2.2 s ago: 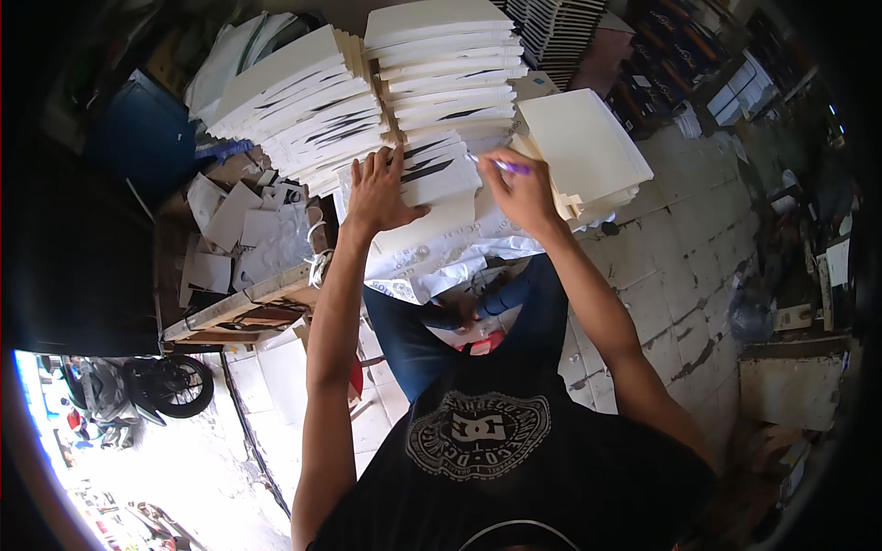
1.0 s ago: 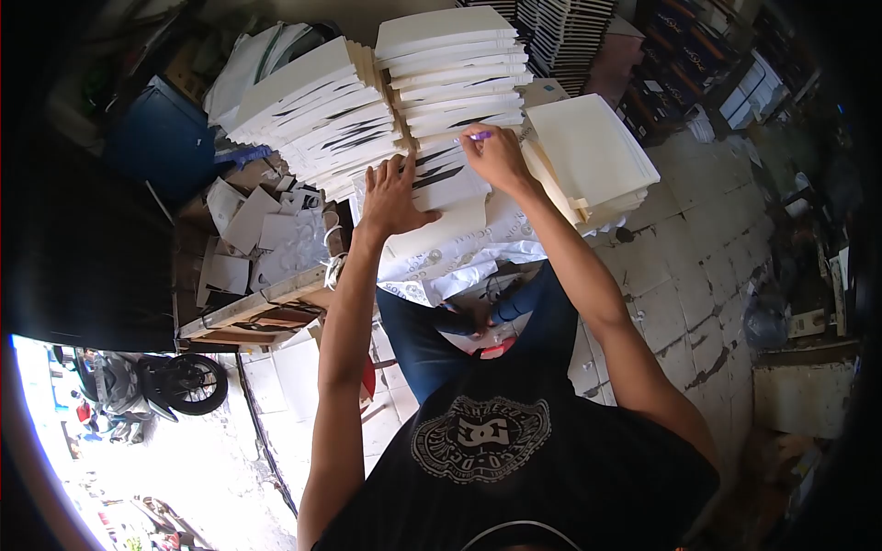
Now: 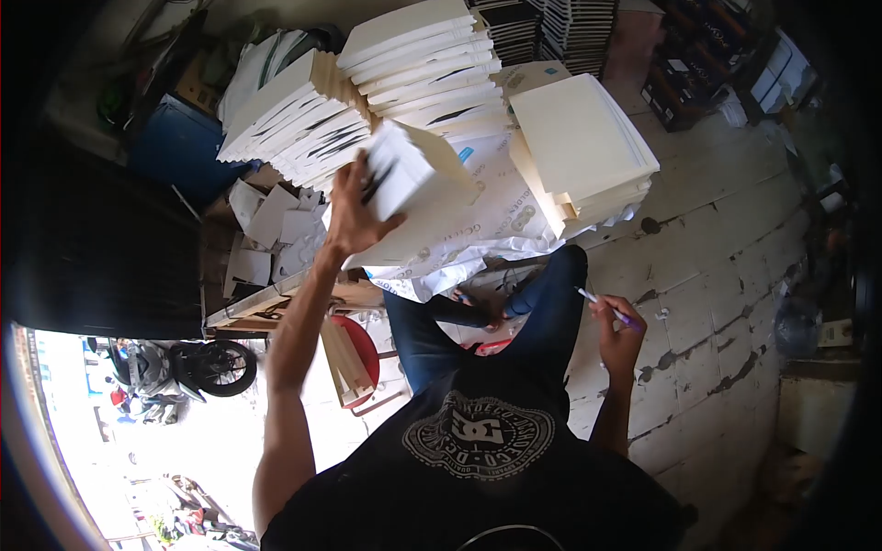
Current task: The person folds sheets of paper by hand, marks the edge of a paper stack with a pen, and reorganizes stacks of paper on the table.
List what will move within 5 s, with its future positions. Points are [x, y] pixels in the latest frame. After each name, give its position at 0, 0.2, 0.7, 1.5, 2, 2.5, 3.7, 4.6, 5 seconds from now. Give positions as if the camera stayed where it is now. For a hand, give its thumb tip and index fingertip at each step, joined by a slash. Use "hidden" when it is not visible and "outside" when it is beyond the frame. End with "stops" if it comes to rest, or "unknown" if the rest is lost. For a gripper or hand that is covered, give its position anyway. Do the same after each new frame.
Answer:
purple pen: [609, 309] [619, 299] [604, 304] [502, 176] stops
short stack of cream book blocks with black-streaked edges: [407, 193] [388, 199] [405, 215] [407, 209] [404, 236] stops
folded cream paper sheet: [583, 135] [583, 135] [583, 135] [583, 135] [583, 135] [605, 122] [463, 314] [546, 213] [421, 186]
left hand: [401, 214]/[361, 153] [349, 219]/[362, 197] [379, 232]/[394, 219] [390, 236]/[418, 242] [223, 446]/[231, 386] [255, 534]/[227, 498] [481, 287]/[476, 265] [292, 253]/[280, 251] [356, 255]/[366, 262]
right hand: [601, 302]/[598, 299] [610, 291]/[607, 289] [598, 295]/[598, 286] [502, 193]/[515, 192] [639, 152]/[658, 163] [702, 139]/[696, 133] [520, 278]/[517, 261] [652, 273]/[657, 233] [472, 197]/[474, 189]

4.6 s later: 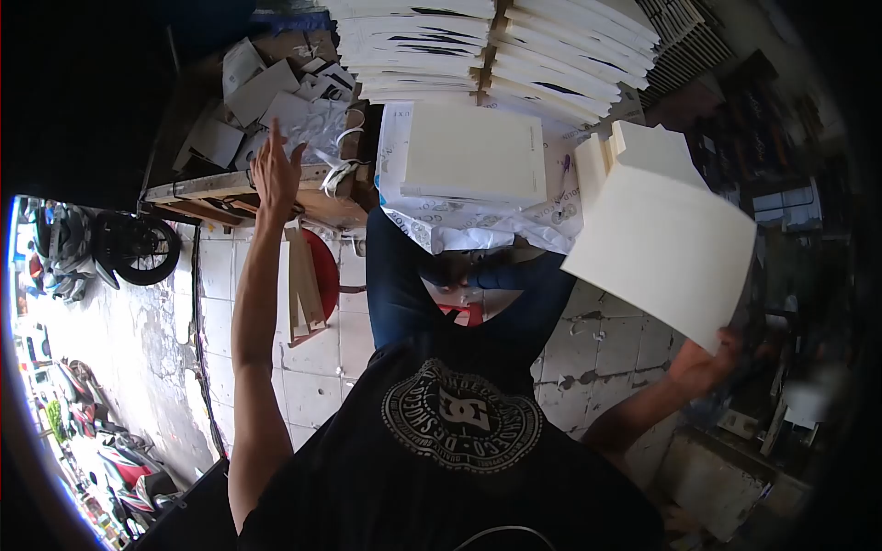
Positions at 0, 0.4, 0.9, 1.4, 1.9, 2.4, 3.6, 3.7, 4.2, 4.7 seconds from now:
folded cream paper sheet: [664, 253] [508, 140] [488, 144] [479, 147] [479, 149] [477, 145] [484, 149] [484, 151] [480, 148] hidden
single cream book block: [473, 150] [473, 150] [473, 150] [473, 150] [473, 150] [473, 150] [473, 150] [473, 150] [473, 150] [459, 113]
left hand: [309, 143]/[293, 134] [400, 179]/[402, 189] [405, 189]/[396, 180] [407, 189]/[400, 181] [407, 177]/[400, 187] [406, 176]/[399, 185] [408, 178]/[399, 184] [407, 178]/[399, 185] [353, 214]/[362, 207] [407, 145]/[399, 148]
right hand: [717, 339]/[730, 314] [571, 185]/[571, 177] [554, 178]/[555, 174] [540, 177]/[542, 172] [540, 175]/[539, 180] [538, 175]/[544, 184] [407, 228]/[437, 173] [462, 230]/[503, 183] [413, 197]/[416, 160] [563, 160]/[566, 151]

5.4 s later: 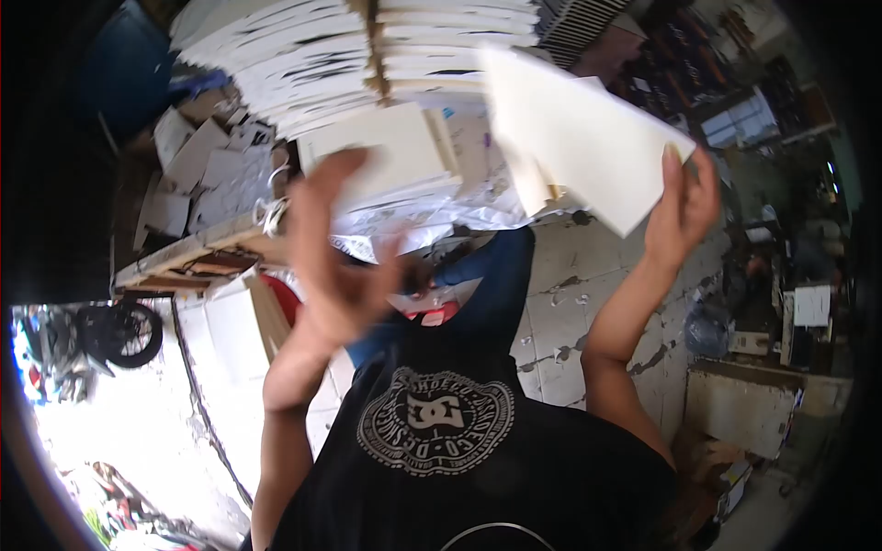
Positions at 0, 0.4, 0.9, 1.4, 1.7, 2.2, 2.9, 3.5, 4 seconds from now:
folded cream paper sheet: [586, 138] [422, 316] [468, 262] [471, 287] [450, 316] [523, 220] [367, 143] [366, 153] [368, 155]
left hand: [405, 221]/[370, 161] [465, 270]/[467, 246] [362, 228]/[358, 211] [437, 286]/[437, 263] [480, 297]/[479, 282] [217, 172]/[186, 170] [313, 176]/[303, 195] stops
right hand: [665, 151]/[662, 138] [473, 268]/[468, 263] [514, 241]/[517, 248] [513, 263]/[515, 269] [486, 274]/[491, 281] [670, 292]/[641, 246] [428, 144]/[446, 149] [426, 153]/[446, 162] [437, 176]/[435, 151]

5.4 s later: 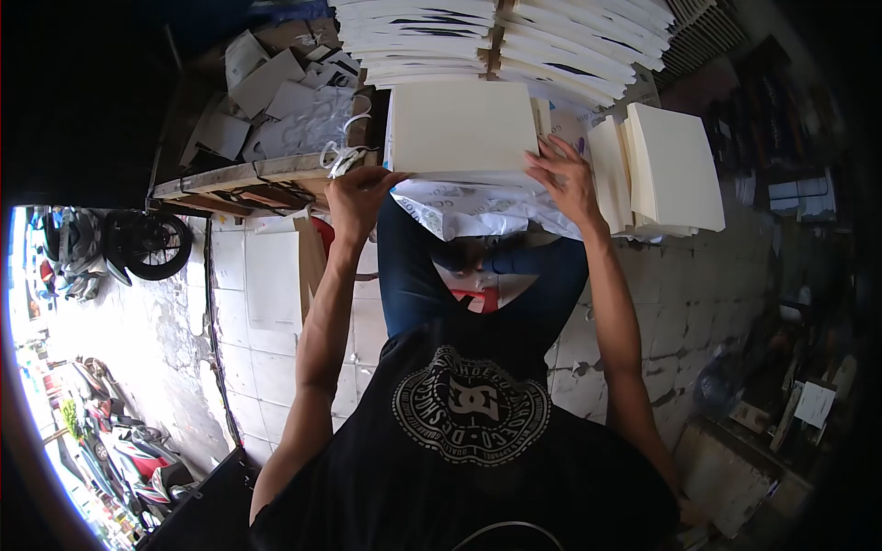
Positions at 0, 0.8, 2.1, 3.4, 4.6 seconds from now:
tall stack of cream book blocks: [583, 39] [583, 39] [583, 39] [574, 17] [581, 78]
left hand: [400, 177]/[387, 174] [403, 159]/[408, 193] [417, 92]/[428, 93] [530, 15]/[538, 58] [583, 35]/[605, 57]
right hand: [528, 174]/[525, 155] [491, 204]/[518, 149] outside outside [618, 40]/[607, 51]

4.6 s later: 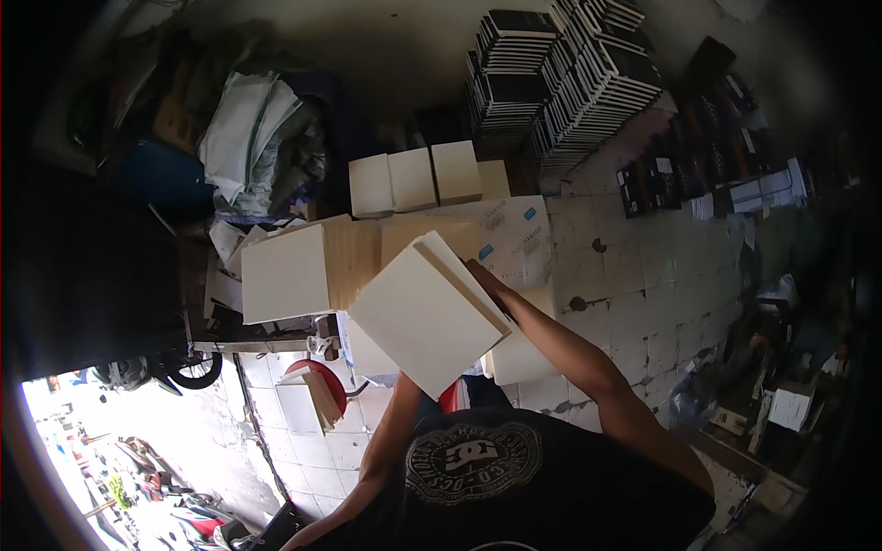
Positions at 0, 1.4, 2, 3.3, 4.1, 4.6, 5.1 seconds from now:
tall stack of cream book blocks: [430, 313] [407, 258] [427, 254] [423, 248] [422, 244] [422, 252] [422, 252]
folded cream paper sheet: [524, 358] [524, 358] [524, 358] [524, 358] [524, 358] [524, 358] [523, 337]
left hand: [408, 321]/[433, 312] [456, 215]/[431, 228] [494, 207]/[474, 207] [371, 224]/[389, 225] [366, 246]/[382, 241] [380, 373]/[390, 354] [381, 394]/[382, 369]
right hand: [449, 282]/[450, 278] [427, 301]/[422, 287] [437, 305]/[429, 292] [510, 244]/[498, 239] [496, 240]/[487, 228] [495, 363]/[498, 348] [548, 363]/[565, 360]

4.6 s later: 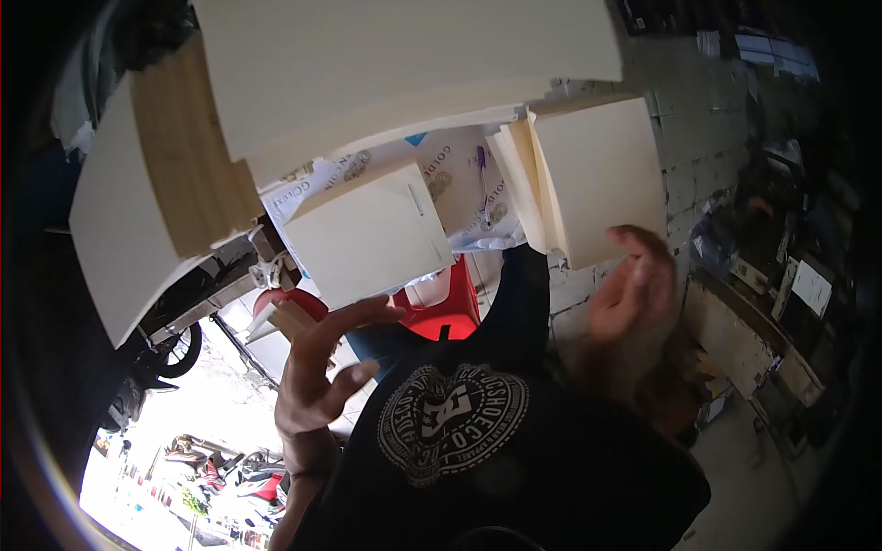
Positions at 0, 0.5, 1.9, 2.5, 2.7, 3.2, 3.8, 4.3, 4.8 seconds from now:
folded cream paper sheet: [601, 176] [604, 167] [460, 353] [573, 298] [571, 307] [516, 335] [502, 338] [495, 336] [482, 327]
left hand: [374, 370]/[380, 298] [386, 361]/[371, 309] [503, 384]/[500, 379] [211, 354]/[181, 352] [228, 312]/[202, 313] [484, 411]/[487, 390] [472, 389]/[477, 374] [472, 393]/[477, 379] [450, 384]/[450, 367]
right hand: [638, 267]/[637, 231] [647, 228]/[664, 220] [506, 371]/[504, 361] [610, 355]/[608, 336] [614, 380]/[623, 352] [591, 360]/[584, 363] [572, 358]/[567, 362] [564, 353]/[559, 353] [551, 350]/[545, 347]

